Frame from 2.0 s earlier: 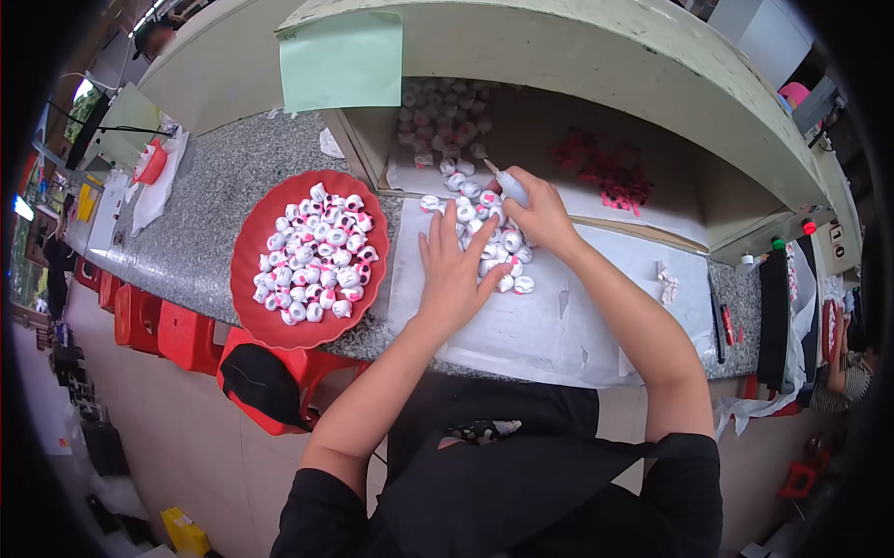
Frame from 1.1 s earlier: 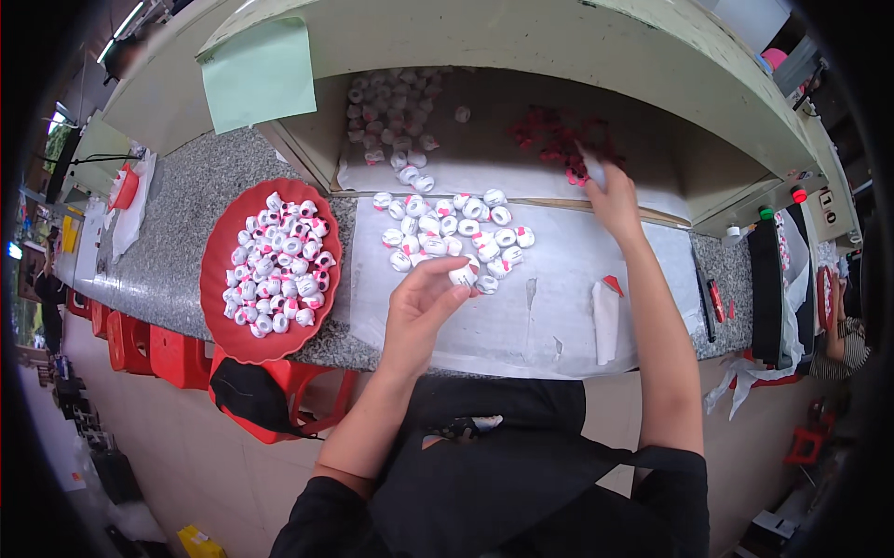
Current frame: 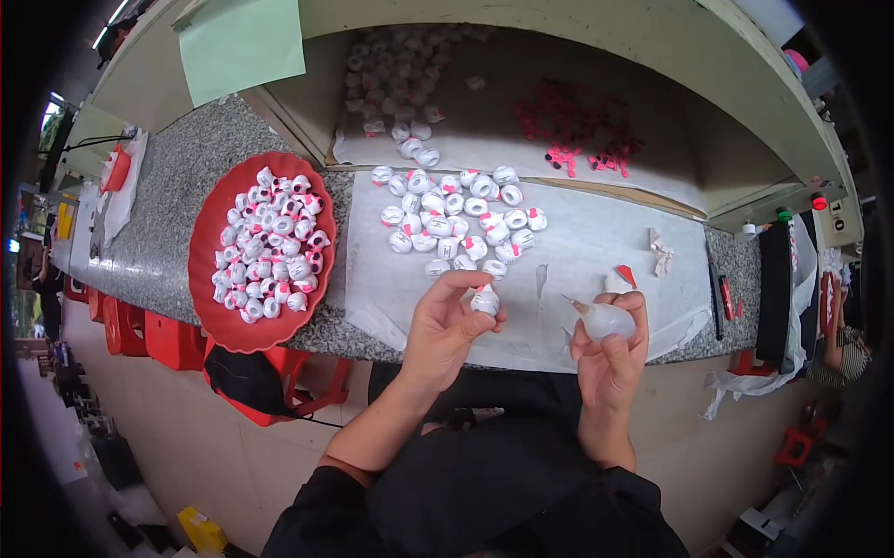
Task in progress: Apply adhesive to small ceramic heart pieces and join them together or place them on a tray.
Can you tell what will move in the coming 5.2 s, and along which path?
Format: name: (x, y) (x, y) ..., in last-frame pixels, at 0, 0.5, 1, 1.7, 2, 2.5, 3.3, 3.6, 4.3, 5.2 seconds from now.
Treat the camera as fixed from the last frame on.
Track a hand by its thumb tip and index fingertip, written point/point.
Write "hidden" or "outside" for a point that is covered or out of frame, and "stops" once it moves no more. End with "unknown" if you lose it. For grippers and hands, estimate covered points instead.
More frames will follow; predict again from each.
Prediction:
translucent glue bottle: (605, 321) (631, 345) (587, 382) (588, 389) (584, 390) (580, 386) (586, 149) (605, 238) (580, 335) (567, 346)
white and pink figurine head: (485, 300) (497, 303) (498, 308) (503, 314) (505, 314) (506, 313) (468, 291) (487, 299) (509, 310) (518, 343)
small pink and black piece: hidden hidden hidden hidden hidden hidden hidden (563, 226) (519, 330) (525, 349)
left hand: (487, 318)/(490, 279) (496, 323)/(493, 279) (500, 331)/(492, 288) (504, 336)/(498, 294) (505, 336)/(503, 295) (505, 338)/(507, 301) (475, 316)/(463, 276) (492, 324)/(484, 278) (504, 330)/(507, 298) (504, 359)/(511, 328)
right hand: (611, 340)/(613, 303) (625, 365)/(649, 325) (538, 396)/(597, 370) (541, 406)/(603, 379) (542, 409)/(598, 379) (538, 403)/(589, 376) (585, 158)/(584, 139) (575, 237)/(573, 231) (528, 338)/(541, 328) (516, 364)/(531, 335)

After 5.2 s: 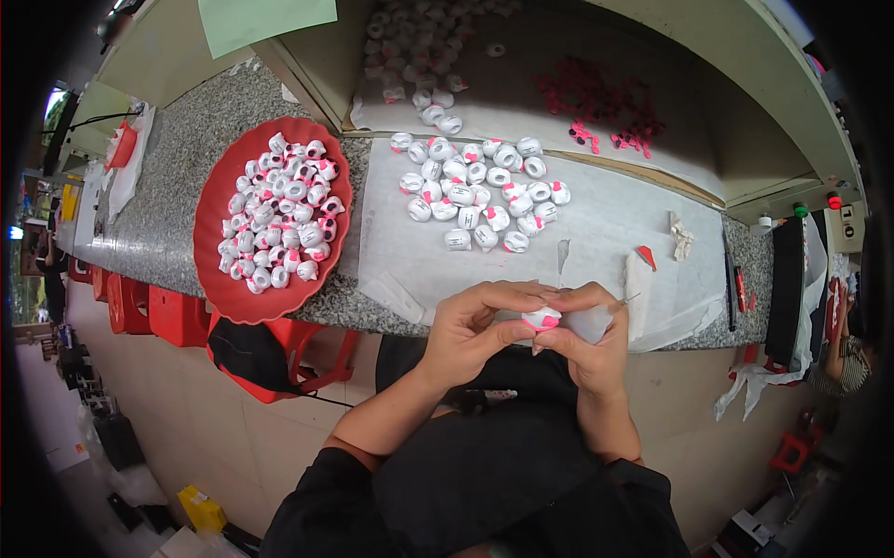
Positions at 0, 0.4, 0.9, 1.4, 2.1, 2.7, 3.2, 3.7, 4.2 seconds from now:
translucent glue bottle: (591, 322) (593, 324) (595, 338) (632, 284) (631, 293) (632, 364) (617, 370) (620, 377) (618, 380)
white and pink figurine head: (529, 146) (529, 146) (529, 146) (529, 146) (521, 189) (528, 279) (532, 284) (533, 288) (536, 292)
small pink and black piece: (548, 324) (540, 323) (540, 344) hidden hidden hidden hidden hidden hidden
left hand: (526, 333)/(535, 300) (525, 330)/(534, 296) (533, 350)/(542, 323) (443, 179)/(441, 143) (526, 214)/(530, 193) (527, 307)/(520, 254) (530, 312)/(527, 261) (531, 317)/(530, 266) (533, 319)/(534, 269)
right hand: (537, 339)/(553, 308) (543, 333)/(550, 303) (549, 348)/(557, 324) (604, 292)/(626, 242) (631, 308)/(634, 265) (601, 383)/(648, 353) (567, 386)/(633, 360) (567, 390)/(636, 369) (565, 395)/(632, 371)

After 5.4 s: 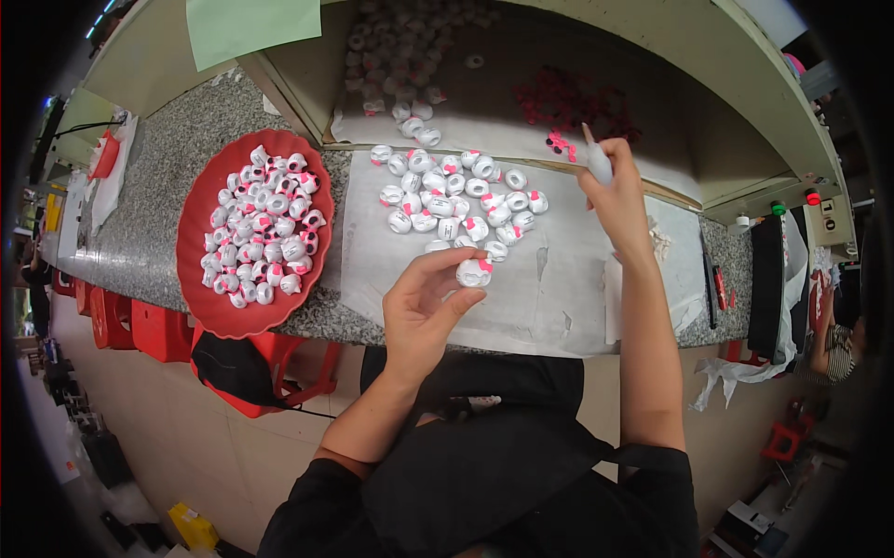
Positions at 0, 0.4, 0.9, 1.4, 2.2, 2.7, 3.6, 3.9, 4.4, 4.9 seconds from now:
translucent glue bottle: (598, 162) (569, 136) (584, 293) (565, 308) (569, 328) (570, 330) (570, 331) (566, 328) (560, 324) (609, 298)
white and pink figurine head: (474, 272) (472, 269) (488, 279) (502, 296) (515, 320) (513, 323) (513, 323) (513, 321) (448, 305) hidden
small pink and black piece: hidden (552, 135) (518, 300) (509, 305) (517, 330) (516, 332) (517, 332) (517, 332) (455, 318) hidden
left hand: (480, 298)/(468, 254) (481, 294)/(469, 251) (491, 302)/(487, 262) (500, 320)/(502, 285) (507, 337)/(508, 313) (507, 343)/(508, 315) (507, 339)/(513, 307) (504, 338)/(509, 303) (452, 329)/(445, 300) (480, 177)/(498, 155)
right hand: (581, 170)/(586, 158) (558, 142)/(574, 131) (532, 305)/(541, 291) (518, 312)/(536, 283) (519, 337)/(529, 308) (521, 338)/(523, 309) (523, 335)/(527, 311) (516, 339)/(521, 300) (521, 334)/(529, 280) (604, 310)/(605, 279)

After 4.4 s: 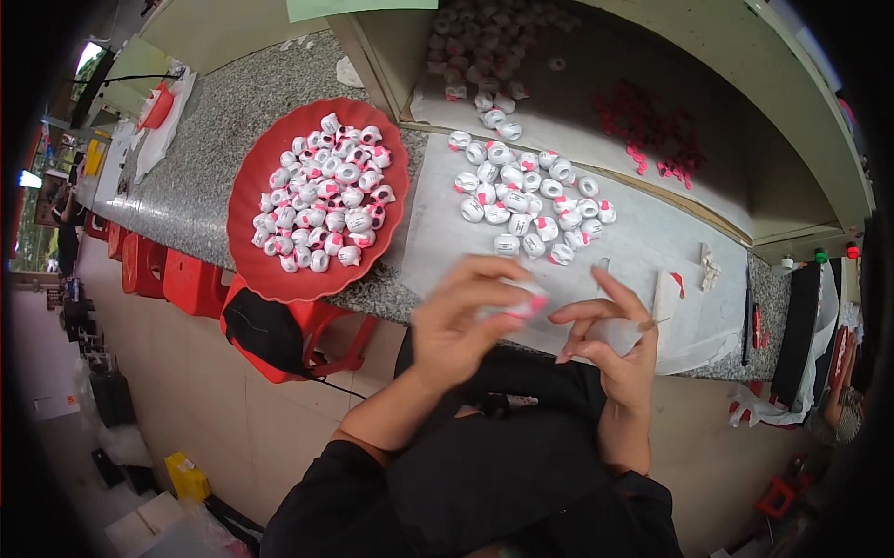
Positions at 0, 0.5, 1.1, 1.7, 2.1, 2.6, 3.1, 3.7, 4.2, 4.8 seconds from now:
translucent glue bottle: (617, 335) (663, 316) (692, 354) (637, 405) (644, 407) (639, 403) (642, 398) (661, 178) (670, 294) (621, 321)
white and pink figurine head: hidden hidden (563, 280) (566, 305) (567, 308) (569, 313) (566, 307) (520, 261) (541, 271) (556, 298)
small pink and black piece: hidden hidden hidden hidden hidden hidden hidden (640, 170) (604, 278) (558, 306)
left hand: (517, 324)/(517, 294) (553, 178)/(573, 159) (558, 303)/(553, 254) (559, 331)/(563, 279) (561, 332)/(562, 282) (565, 341)/(570, 297) (563, 337)/(570, 294) (524, 288)/(513, 241) (541, 297)/(537, 251) (547, 318)/(555, 287)
right hand: (580, 339)/(594, 287) (658, 327)/(662, 297) (691, 380)/(709, 332) (595, 428)/(655, 401) (609, 423)/(666, 402) (596, 417)/(657, 397) (597, 414)/(666, 394) (654, 183)/(659, 167) (619, 286)/(628, 280) (570, 313)/(581, 301)

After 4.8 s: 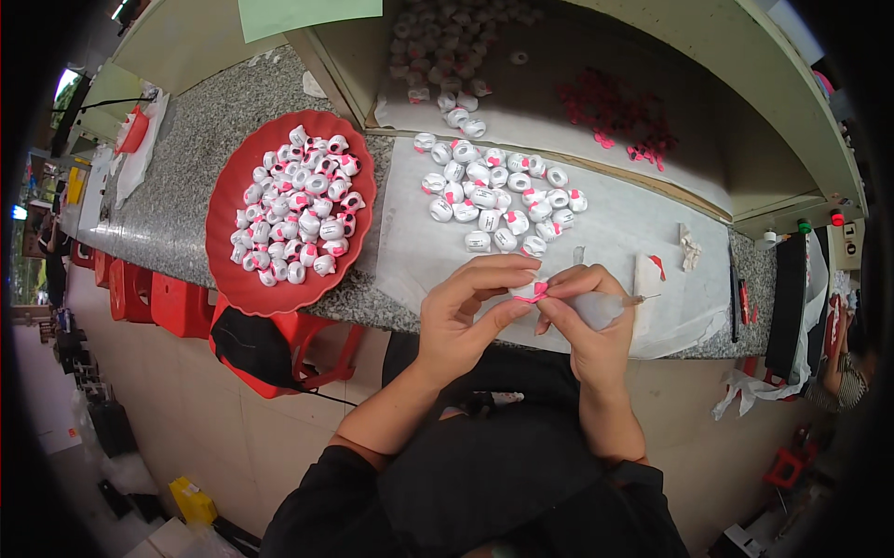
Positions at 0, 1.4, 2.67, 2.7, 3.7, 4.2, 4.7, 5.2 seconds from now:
translucent glue bottle: (598, 308) (598, 324) (666, 306) (672, 313) (631, 386) (626, 386) (627, 382) (642, 151)
white and pink figurine head: (529, 290) (544, 316) hidden hidden hidden hidden hidden hidden
white and pink figurine head: hidden hidden (533, 245) (538, 253) (544, 294) (548, 296) (547, 294) (480, 249)
small pink and black piece: (532, 299) (538, 326) hidden hidden hidden hidden hidden hidden
left hand: (522, 311)/(527, 280) (533, 335)/(536, 304) (528, 261)/(533, 223) (534, 275)/(538, 235) (542, 320)/(539, 270) (547, 325)/(552, 280) (547, 323)/(555, 281) (483, 274)/(470, 227)
right hand: (546, 305)/(555, 292) (548, 329)/(553, 300) (654, 322)/(664, 292) (660, 328)/(675, 298) (589, 396)/(652, 377) (582, 403)/(644, 379) (581, 396)/(641, 377) (623, 159)/(627, 137)

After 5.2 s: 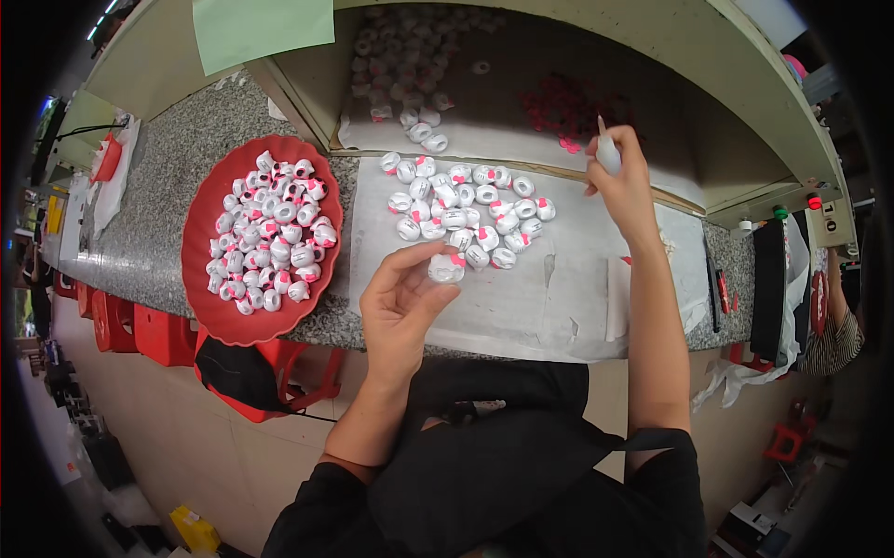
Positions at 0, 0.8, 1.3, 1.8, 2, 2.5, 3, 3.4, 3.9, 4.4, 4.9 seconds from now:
translucent glue bottle: (608, 153) (598, 310) (578, 329) (575, 333) (575, 335) (573, 340) (577, 286) (615, 306) (641, 334) (598, 392) (603, 394)
white and pink figurine head: (447, 268) (495, 291) (511, 311) (521, 328) (521, 328) (515, 333) hidden hidden hidden hidden hidden
white and pink figurine head: (481, 67) (481, 67) (481, 67) (481, 67) (481, 67) (481, 67) (481, 67) (490, 137) (502, 281) (508, 293) (514, 306)
small pink and black piece: hidden (532, 311) (514, 320) (520, 338) (521, 339) (511, 343) hidden hidden hidden hidden hidden
left hand: (452, 292)/(436, 246) (495, 315)/(493, 273) (507, 333)/(510, 299) (507, 346)/(515, 313) (506, 344)/(516, 314) (510, 347)/(516, 311) (384, 172)/(369, 129) (474, 60)/(480, 48) (501, 302)/(495, 260) unknown
right hand: (588, 163)/(592, 141) (545, 314)/(554, 304) (527, 329)/(542, 313) (522, 349)/(534, 317) (523, 343)/(534, 314) (520, 347)/(527, 317) (566, 304)/(573, 250) (610, 322)/(606, 278) (632, 353)/(655, 313) (553, 412)/(615, 386) (558, 413)/(620, 389)

